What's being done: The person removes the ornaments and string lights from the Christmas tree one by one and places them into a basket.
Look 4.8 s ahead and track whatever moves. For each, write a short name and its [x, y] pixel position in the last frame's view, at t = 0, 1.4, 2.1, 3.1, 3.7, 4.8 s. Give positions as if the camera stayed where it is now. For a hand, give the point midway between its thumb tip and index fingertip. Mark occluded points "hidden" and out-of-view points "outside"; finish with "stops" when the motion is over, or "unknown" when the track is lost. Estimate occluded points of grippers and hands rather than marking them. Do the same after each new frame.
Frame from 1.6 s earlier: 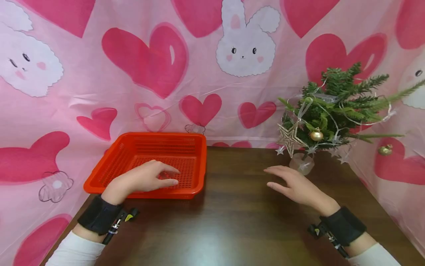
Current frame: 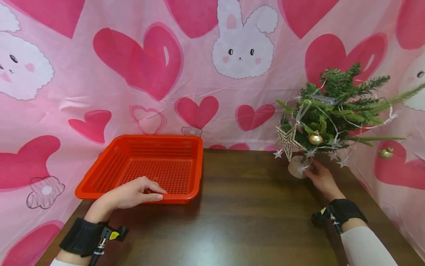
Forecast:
small Christmas tree: [326, 118] [330, 116] [332, 116] [331, 116] [333, 115] [336, 115]
left hand: [163, 200] [185, 199] [195, 195] [209, 194] [219, 195] [230, 193]

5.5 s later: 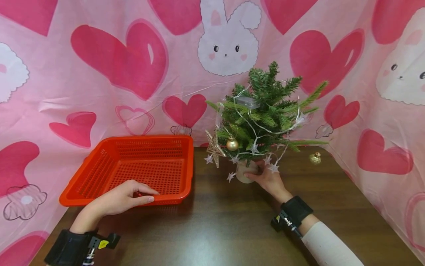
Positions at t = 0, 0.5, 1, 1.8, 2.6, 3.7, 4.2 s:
left hand: [155, 201] [163, 182] [186, 138] [219, 122] [219, 123] [215, 117] [215, 114]

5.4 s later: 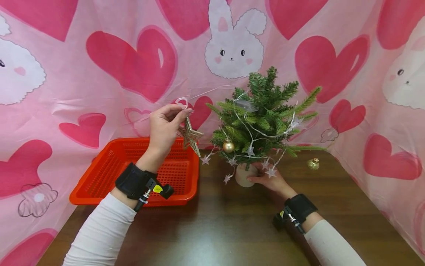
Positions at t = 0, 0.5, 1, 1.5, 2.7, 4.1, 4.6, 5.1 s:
gold star ornament: [190, 136] [173, 138] [164, 145] [156, 156] [149, 177] hidden [148, 187] [147, 191]
left hand: [188, 109] [170, 112] [164, 120] [158, 135] [153, 160] unknown

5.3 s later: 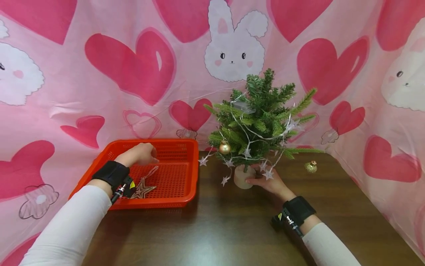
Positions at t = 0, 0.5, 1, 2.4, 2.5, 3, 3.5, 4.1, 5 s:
gold ball ornament: [224, 148] [224, 148] [224, 148] [224, 147] [224, 147] [224, 147] [222, 147] [220, 142] [217, 137]
left hand: [156, 162] [187, 139] [212, 148] [228, 144] [228, 144] [229, 145] [228, 143] [227, 138] [222, 134]

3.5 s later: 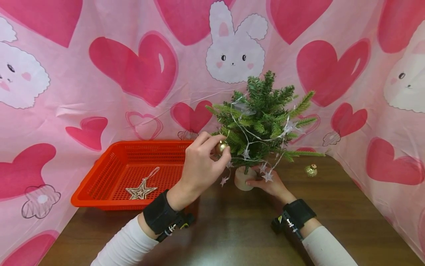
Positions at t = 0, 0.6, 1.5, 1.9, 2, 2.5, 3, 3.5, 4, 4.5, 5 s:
gold ball ornament: [222, 148] [220, 142] [217, 138] [207, 139] [204, 140] [186, 141] [171, 146] [157, 152] [154, 159] [152, 172] [151, 182]
left hand: [227, 144] [226, 139] [221, 134] [211, 136] [208, 137] [189, 139] [173, 143] [159, 150] [156, 159] [156, 174] [156, 186]

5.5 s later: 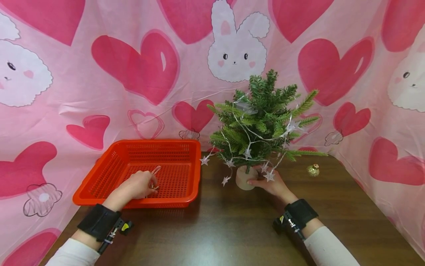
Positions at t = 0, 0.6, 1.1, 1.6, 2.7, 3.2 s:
left hand: [155, 192] [154, 197] [152, 199] [154, 198] [171, 176] [200, 174]

